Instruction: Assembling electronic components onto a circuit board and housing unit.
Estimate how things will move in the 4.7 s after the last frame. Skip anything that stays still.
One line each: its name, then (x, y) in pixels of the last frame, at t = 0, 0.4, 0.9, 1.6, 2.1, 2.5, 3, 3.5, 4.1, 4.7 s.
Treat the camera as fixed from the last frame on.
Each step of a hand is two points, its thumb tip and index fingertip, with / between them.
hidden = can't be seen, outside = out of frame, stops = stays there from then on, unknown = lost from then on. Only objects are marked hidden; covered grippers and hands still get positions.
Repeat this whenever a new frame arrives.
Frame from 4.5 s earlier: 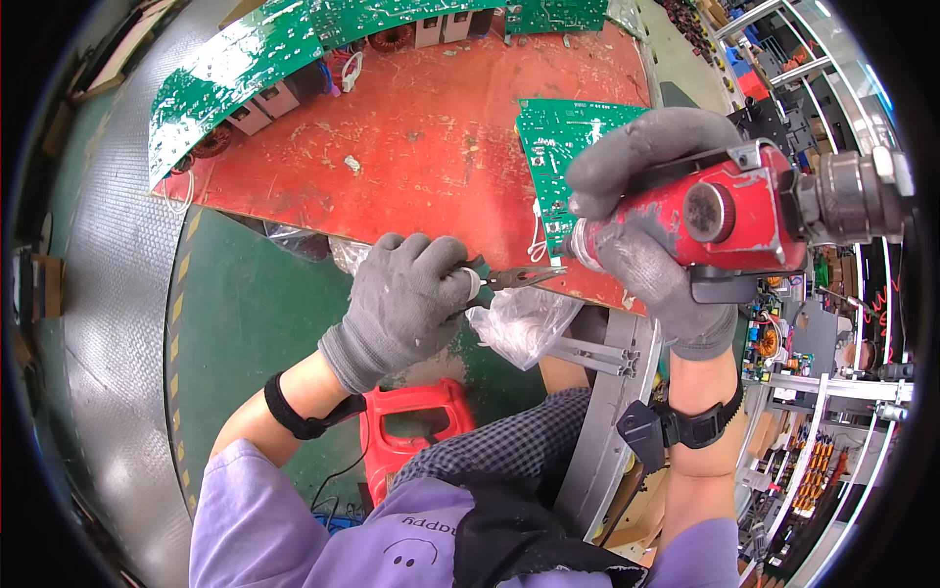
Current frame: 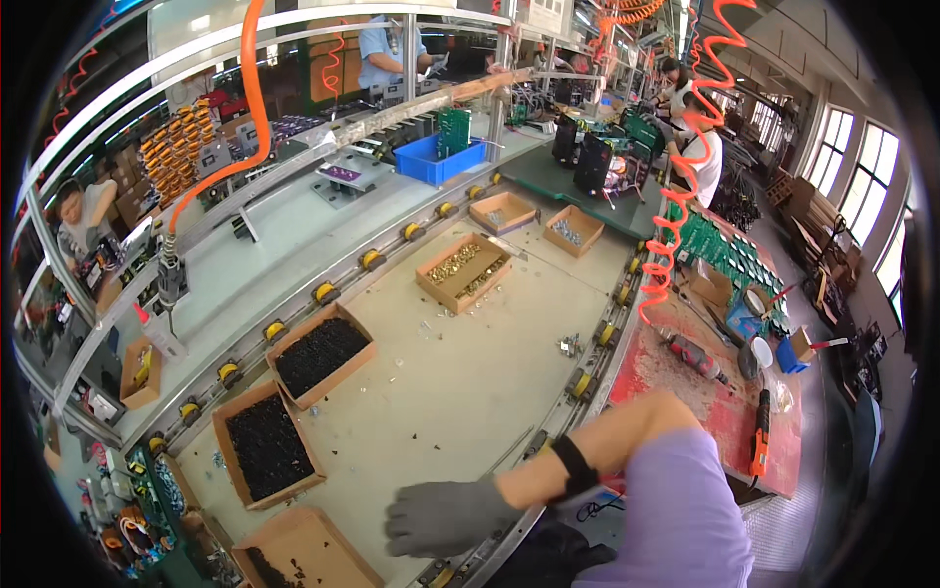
black metal housing with fan: hidden hidden outside (361, 522) (423, 465) (476, 463) (479, 489) (448, 457) (472, 486) (485, 482)
dark green work pallet: hidden hidden (229, 561) (325, 523) (332, 502) stops
left hand: outside/(262, 580) outside outside outside outside outside (431, 577)/(406, 554) (426, 529)/(398, 501) (439, 462)/(404, 435) (335, 401)/(340, 395)

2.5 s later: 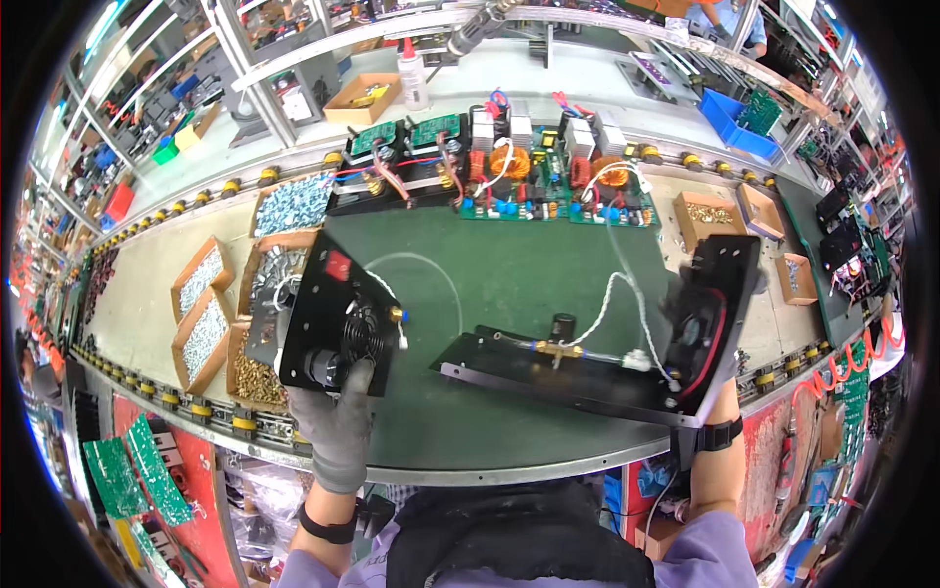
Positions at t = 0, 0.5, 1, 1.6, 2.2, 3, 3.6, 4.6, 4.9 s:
black metal housing with fan: (632, 375) (615, 397) (640, 346) (627, 388) (651, 391) (657, 347) (653, 292) stops
black metal housing with fan: (335, 320) (327, 320) (327, 320) (327, 320) (327, 320) (327, 320) (346, 333) (438, 343) (430, 338)
left hand: (364, 367)/(298, 332) (519, 437)/(539, 398) (560, 392)/(565, 348) (622, 346)/(604, 302) (576, 227)/(580, 227) (711, 179)/(702, 167) (258, 310)/(244, 298) (424, 297)/(405, 298) (357, 220)/(371, 228)
right hand: (721, 293)/(695, 272) (708, 264)/(700, 248) (672, 314)/(685, 276) (683, 331)/(690, 303) (712, 363)/(725, 330) (690, 279)/(692, 251) (413, 452)/(402, 367) (467, 358)/(487, 326) (460, 347)/(480, 315)

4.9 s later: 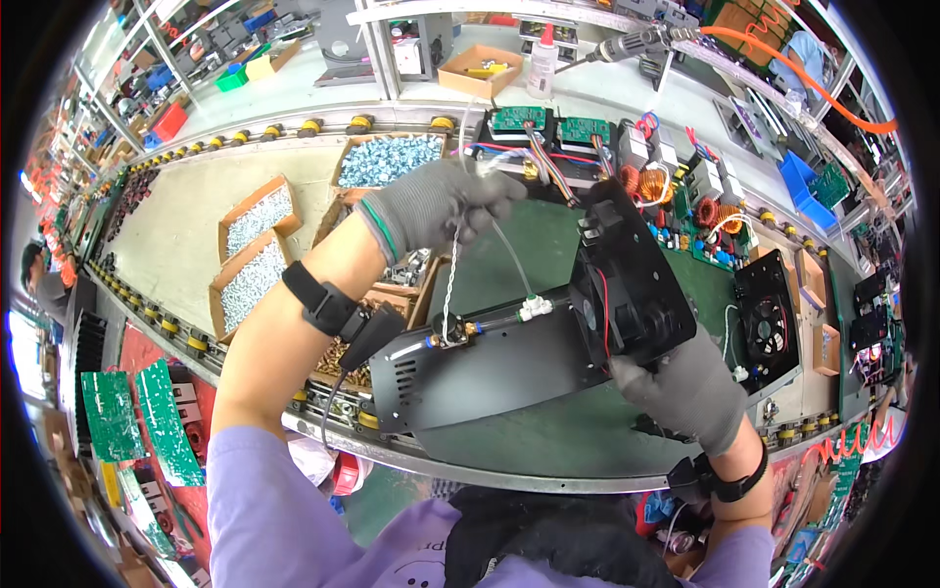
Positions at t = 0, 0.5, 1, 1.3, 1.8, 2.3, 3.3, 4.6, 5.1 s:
black metal housing with fan: (765, 338) (765, 338) (765, 338) (765, 338) (765, 338) (821, 360) (788, 369) stops
black metal housing with fan: (546, 341) (551, 397) (569, 377) (611, 365) (617, 274) stops
green circuit board with heat sinks and wires: (715, 218) (715, 218) (715, 218) (715, 218) (715, 218) (715, 218) (761, 242) (653, 410) (651, 405)
dark green work pallet: (587, 331) (587, 331) (587, 331) (587, 331) (587, 331) (691, 335) (698, 304) (673, 353) (673, 353)
left hand: (506, 200)/(512, 212) (629, 233)/(625, 227) (634, 242)/(632, 209) (546, 426)/(546, 383) (618, 434)/(666, 407) (627, 429)/(667, 384) (629, 407)/(656, 359) (540, 434)/(555, 398) (572, 450)/(597, 429)
right hand: (617, 363)/(632, 333) (604, 297)/(616, 274) (616, 275)/(617, 231) (653, 276)/(657, 237) (774, 370)/(783, 337) (794, 369)/(787, 375) (748, 213)/(763, 201) (648, 464)/(663, 429) (621, 432)/(613, 417)

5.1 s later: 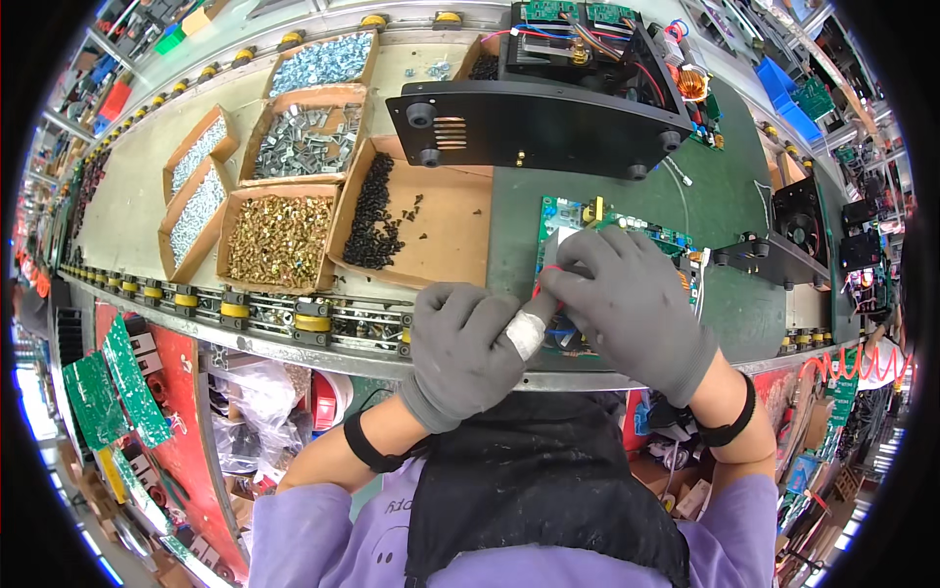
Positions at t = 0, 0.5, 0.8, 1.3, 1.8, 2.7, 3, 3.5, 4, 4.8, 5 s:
left hand: (522, 334)/(545, 301) (518, 352)/(538, 327) (526, 298)/(521, 281) (536, 263)/(526, 264) (397, 277)/(403, 231) (524, 333)/(528, 293) (531, 329)/(535, 307) (515, 343)/(528, 314) (495, 319)/(482, 308) (464, 305)/(472, 291) (477, 323)/(482, 301)
right hand: (578, 306)/(564, 285) (585, 286)/(558, 276) (578, 285)/(552, 267) (573, 297)/(553, 254) (563, 278)/(559, 254) (544, 307)/(555, 285) (556, 311)/(552, 291) (555, 308)/(558, 294) (532, 287)/(540, 279) (564, 227)/(557, 230) (667, 178)/(642, 184)

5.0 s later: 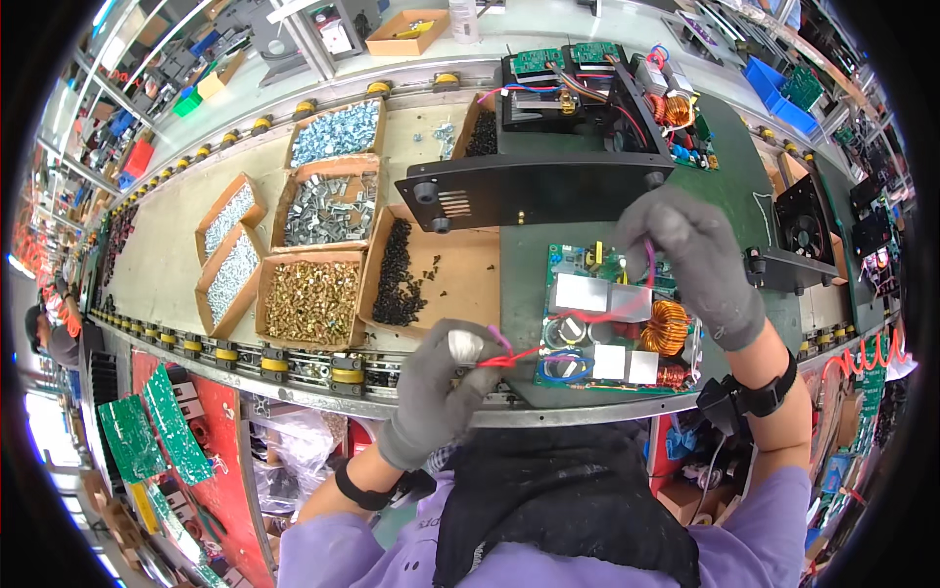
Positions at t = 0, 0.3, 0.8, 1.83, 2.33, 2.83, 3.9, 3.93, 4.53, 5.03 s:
black metal housing with fan: (793, 260) (793, 260) (793, 260) (793, 260) (793, 260) (793, 260) (735, 184) (731, 186) (740, 198) (740, 198)
black metal housing with fan: (546, 185) (546, 185) (546, 185) (546, 185) (546, 185) (546, 185) (507, 168) (506, 168) (504, 176) (504, 176)
green circuit board with heat sinks and wires: (620, 319) (617, 320) (609, 323) (622, 294) (556, 330) (536, 314) (532, 288) stops
green circuit board with heat sinks and wires: (677, 116) (677, 116) (677, 116) (677, 116) (677, 116) (677, 116) (677, 116) (677, 116) (633, 91) hidden
left hand: (494, 371)/(497, 351) (486, 359)/(494, 351) (385, 424)/(377, 405) (399, 340)/(429, 309) (457, 366)/(495, 331) (437, 336)/(457, 315) (349, 186)/(337, 180) (353, 185)/(341, 177) (315, 231)/(314, 221) (495, 143)/(504, 40)
right hand: (647, 225)/(628, 231) (622, 354)/(616, 291) (629, 332)/(616, 283) (663, 308)/(625, 241) (676, 349)/(635, 317) (646, 418)/(626, 395) (713, 150)/(707, 122) (700, 133)/(697, 108) (633, 79)/(651, 47) (728, 36)/outside

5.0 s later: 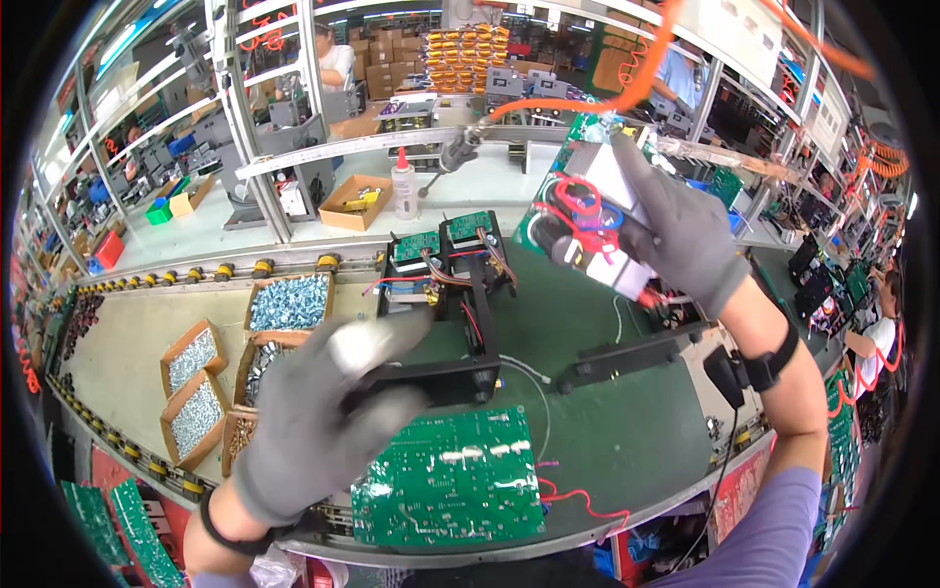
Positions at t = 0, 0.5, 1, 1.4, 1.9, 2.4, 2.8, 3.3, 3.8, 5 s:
green circuit board with heat sinks and wires: (602, 213) (663, 462) (646, 452) (646, 451) (646, 455) (650, 456) (656, 455) (649, 455) stops
left hand: (406, 402)/(409, 329) (618, 468)/(624, 449) (604, 432)/(602, 426) (607, 432)/(600, 427) (610, 459)/(600, 453) (607, 429)/(593, 436) (635, 473)/(627, 442) (610, 460)/(605, 436) (605, 459)/(599, 443) (631, 456)/(613, 439)
right hand: (621, 226)/(622, 139) (666, 465)/(652, 414) (649, 455)/(635, 436) (634, 445)/(623, 435) (634, 435)/(632, 424) (635, 434)/(631, 424) (732, 375)/(732, 364) (618, 468)/(628, 451) (627, 464)/(629, 451) (630, 441)/(642, 410)

